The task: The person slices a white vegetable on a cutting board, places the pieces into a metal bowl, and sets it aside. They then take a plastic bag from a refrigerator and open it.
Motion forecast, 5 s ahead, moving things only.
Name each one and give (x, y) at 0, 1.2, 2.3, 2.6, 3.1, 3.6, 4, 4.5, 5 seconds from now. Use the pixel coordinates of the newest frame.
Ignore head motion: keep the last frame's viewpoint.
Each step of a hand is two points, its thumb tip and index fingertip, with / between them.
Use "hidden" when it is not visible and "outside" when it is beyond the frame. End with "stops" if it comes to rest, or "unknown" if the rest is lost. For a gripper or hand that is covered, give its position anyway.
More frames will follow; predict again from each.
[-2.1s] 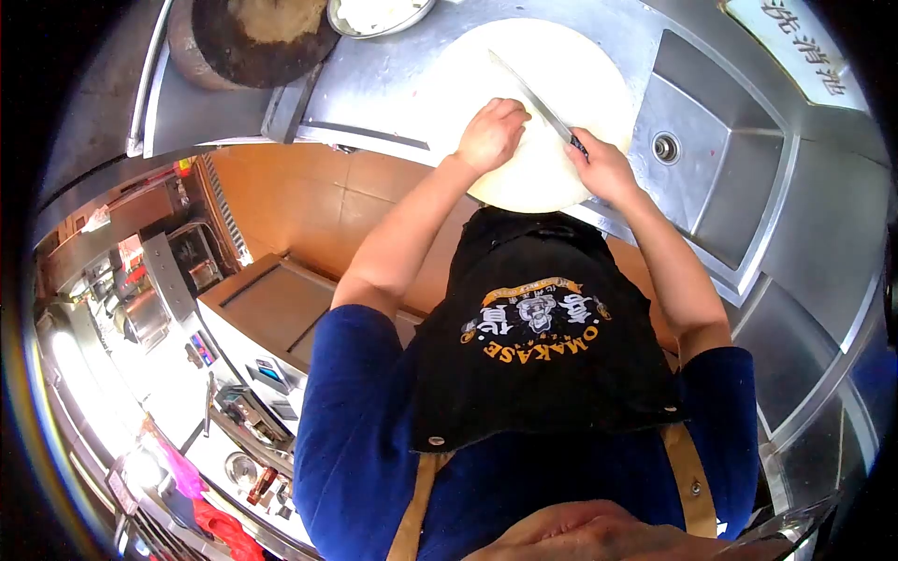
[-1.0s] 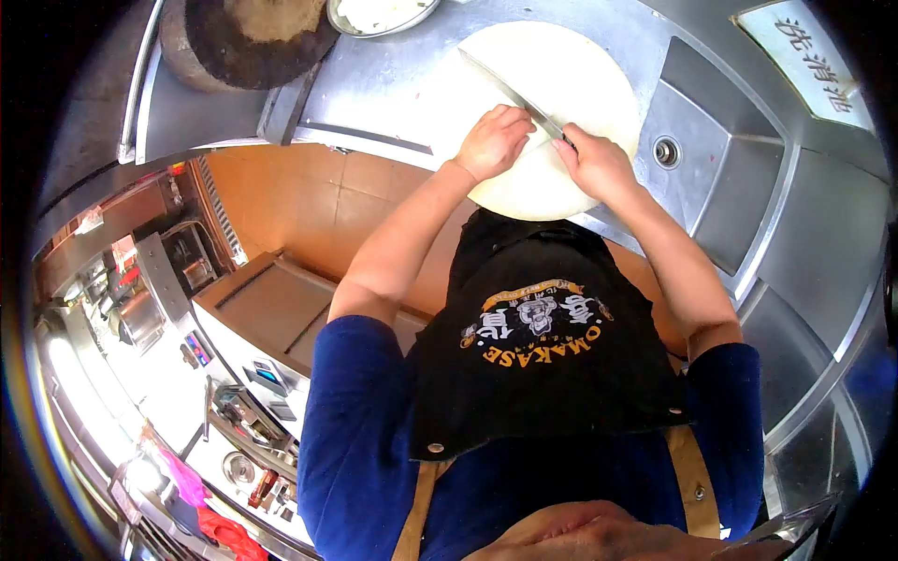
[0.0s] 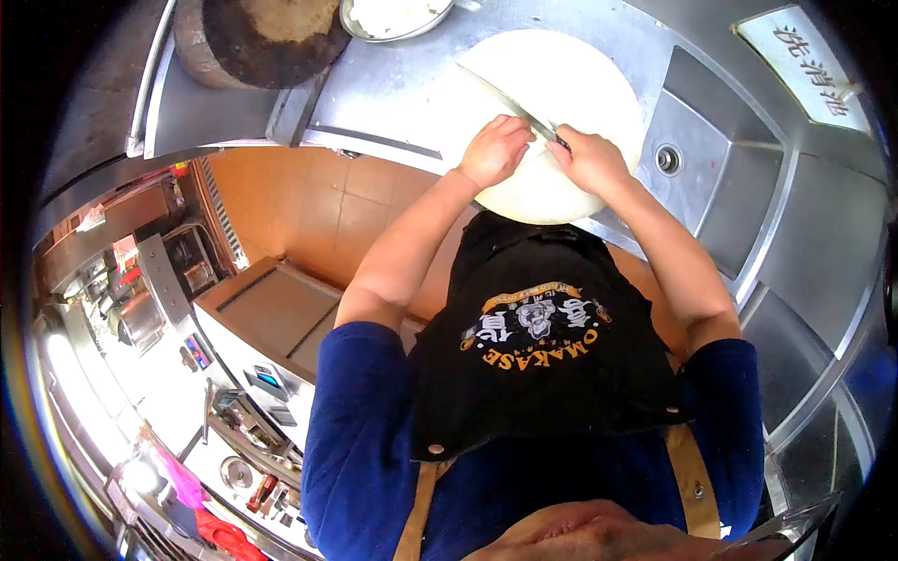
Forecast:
steel cleaver with dark handle: (516, 108) (508, 117) (495, 126) (489, 125) (481, 125) (475, 128) (468, 131) stops
white vegetable pieces: (537, 144) (532, 149) (521, 153) (518, 154) (515, 152) (511, 147) (510, 143) (506, 141) (506, 135)
left hand: (523, 148)/(532, 138) (514, 156)/(522, 146) (503, 160)/(510, 151) (502, 161)/(507, 152) (497, 164)/(502, 156) (494, 165)/(499, 157) (489, 167)/(493, 159) (483, 171)/(487, 164) (488, 176)/(491, 167)
right hand: (550, 144)/(559, 141) (545, 157)/(555, 153) (531, 162)/(541, 157) (526, 162)/(536, 156) (519, 162)/(529, 158) (512, 164)/(523, 159) (508, 166)/(518, 157) (499, 169)/(507, 161) (497, 171)/(511, 164)

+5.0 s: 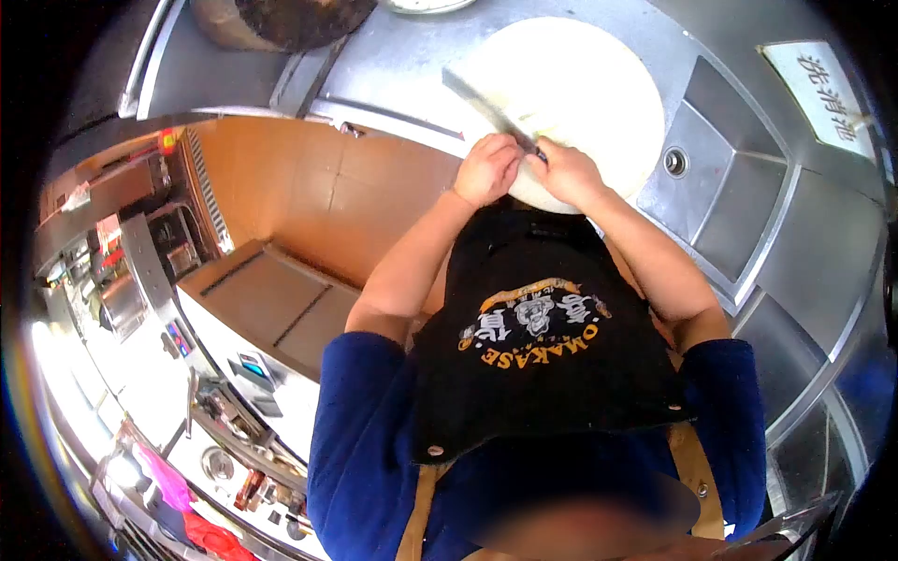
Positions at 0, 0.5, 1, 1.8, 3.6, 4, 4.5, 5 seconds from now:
steel cleaver with dark handle: (497, 116) (537, 133) (607, 177) (610, 192) (604, 116) (642, 176) (549, 149) outside
white vegetable pieces: (530, 123) (558, 117) (558, 117) (558, 117) (558, 117) (558, 117) (561, 106) outside
left hand: (518, 162)/(522, 153) (587, 202)/(582, 144) (594, 103)/(592, 82) (587, 98)/(588, 84) (427, 421)/(428, 416) (529, 154)/(501, 118) (570, 115)/(565, 89) outside
right hand: (529, 157)/(541, 152) (598, 177)/(595, 162) (637, 220)/(639, 203) (636, 236)/(640, 218) (636, 155)/(637, 131) (651, 214)/(648, 218) (550, 191)/(547, 183) (458, 42)/(461, 51)

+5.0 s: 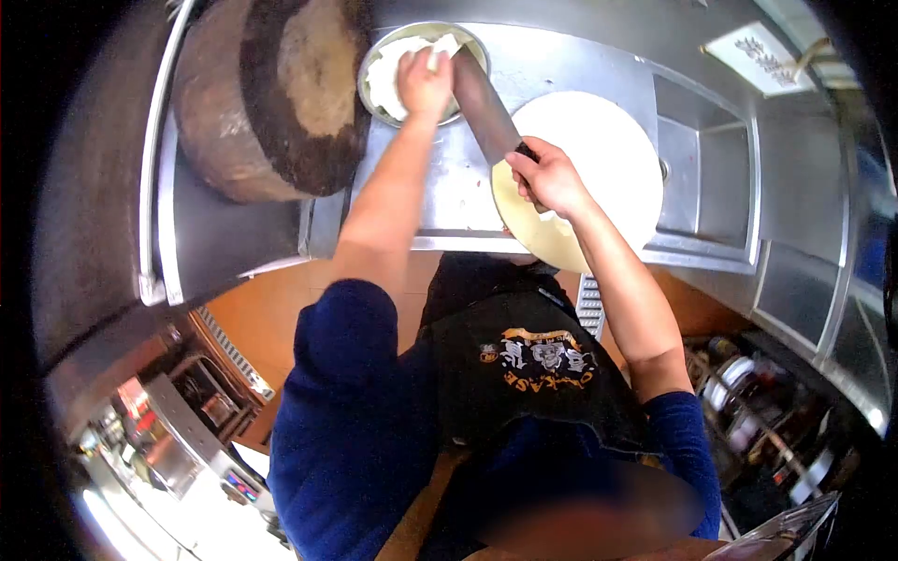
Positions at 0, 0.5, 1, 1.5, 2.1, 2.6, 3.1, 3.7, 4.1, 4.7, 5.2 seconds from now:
steel cleaver with dark handle: (488, 118) (616, 255) (552, 215) (531, 181) (691, 169) (597, 168) stops
round metal bowl: (421, 74) (421, 74) (421, 74) (423, 74) (436, 170) (393, 433) (436, 513) (432, 534) stops
white rectangular plastic container: hidden hidden hidden hidden hidden (400, 512) (400, 512) (400, 512) (387, 511) (388, 376) (453, 155)
left hand: (449, 61)/(433, 48) (539, 94)/(537, 86) (564, 192)/(554, 157) (406, 107)/(367, 101) (440, 229)/(442, 216) (434, 445)/(422, 439) (452, 504)/(449, 500) (416, 514)/(416, 513) (397, 511)/(401, 512) (415, 423)/(409, 423) (351, 350)/(345, 340)
right hand: (513, 162)/(515, 168) (611, 301)/(605, 296) (545, 258)/(540, 254) (549, 236)/(547, 225) (677, 217)/(690, 198) (617, 214)/(614, 189) (455, 318)/(443, 299) (414, 376)/(404, 367) (471, 349)/(465, 337) (411, 373)/(401, 342) (493, 173)/(490, 166)

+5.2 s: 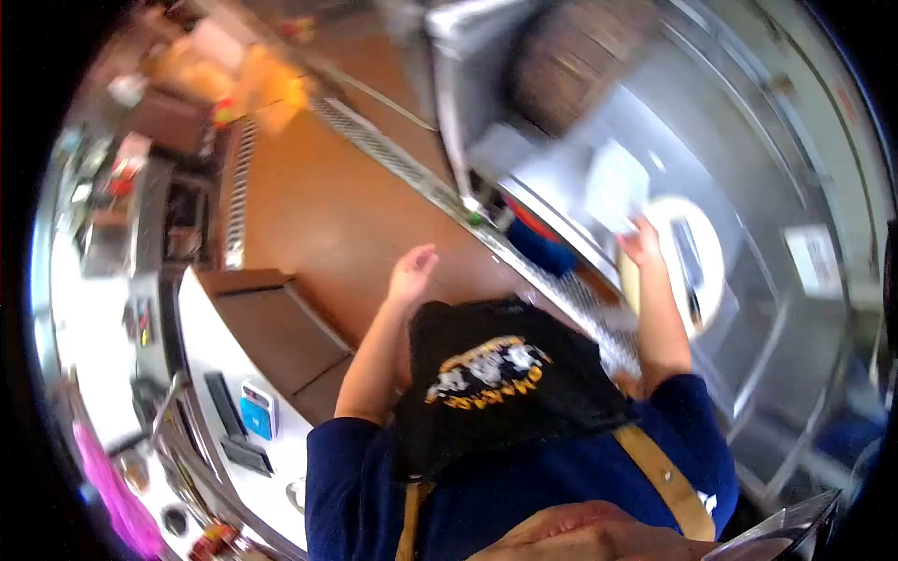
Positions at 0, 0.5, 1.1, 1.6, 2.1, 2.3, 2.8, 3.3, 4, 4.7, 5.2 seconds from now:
white rectangular plastic container: (616, 187) (624, 149) stops
steel refrigerator door: (322, 41) (322, 41) outside outside (420, 305) (504, 301) (619, 290) (653, 250) (628, 277) (445, 315) (257, 92)
clear plastic bag: hidden hidden hidden hidden hidden hidden hidden hidden hidden (240, 22) (208, 117)
left hand: (433, 256)/(432, 245) (274, 112)/(273, 106) (275, 13)/(254, 12) (206, 90)/(216, 79) (249, 14)/(257, 10) outside outside outside unknown
right hand: (636, 215)/(632, 211) (564, 258)/(569, 257) (383, 185)/(388, 193) (226, 147)/(236, 137) (266, 322)/(287, 318) (279, 353)/(301, 351) (328, 403)/(350, 396) (352, 404)/(375, 398) (346, 406)/(371, 398) (280, 348)/(305, 345) (233, 144)/(247, 134)

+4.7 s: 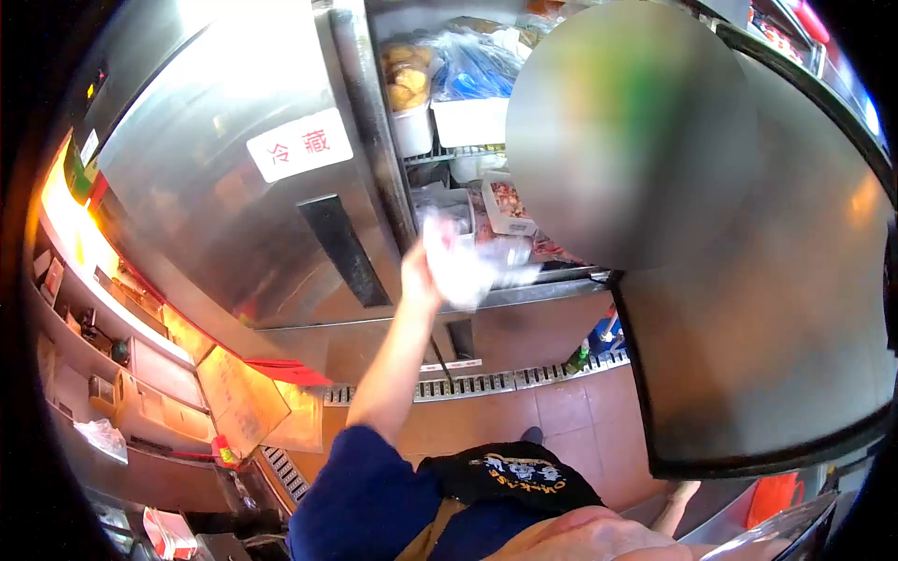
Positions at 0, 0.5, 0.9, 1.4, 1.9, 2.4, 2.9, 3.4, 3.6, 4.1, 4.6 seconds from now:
steel refrigerator door: (765, 280) (575, 322) (517, 304) (517, 304) (517, 304) hidden hidden hidden hidden hidden hidden
clear plastic bag: (466, 264) (368, 440) (474, 418) (710, 350) (748, 302) (761, 279) (744, 242) (722, 244) (722, 243) (736, 229) (715, 253)
left hand: (422, 244)/(437, 231) (344, 425)/(348, 413) (451, 397)/(458, 391) (682, 328)/(691, 336) (736, 288)/(736, 288) (738, 273)/(738, 271) (736, 252)/(735, 249) (717, 248)/(715, 248) (712, 246)/(711, 247) (722, 240)/(722, 241) (711, 260)/(704, 261)
right hand: (700, 461)/(696, 449) (504, 420)/(505, 403) (495, 416)/(492, 399) (726, 342)/(723, 343) (746, 320)/(743, 322) (768, 285)/(766, 285) (745, 247)/(744, 248) (719, 245)/(715, 244) (717, 234)/(718, 235) (738, 220)/(736, 218) (716, 253)/(710, 254)

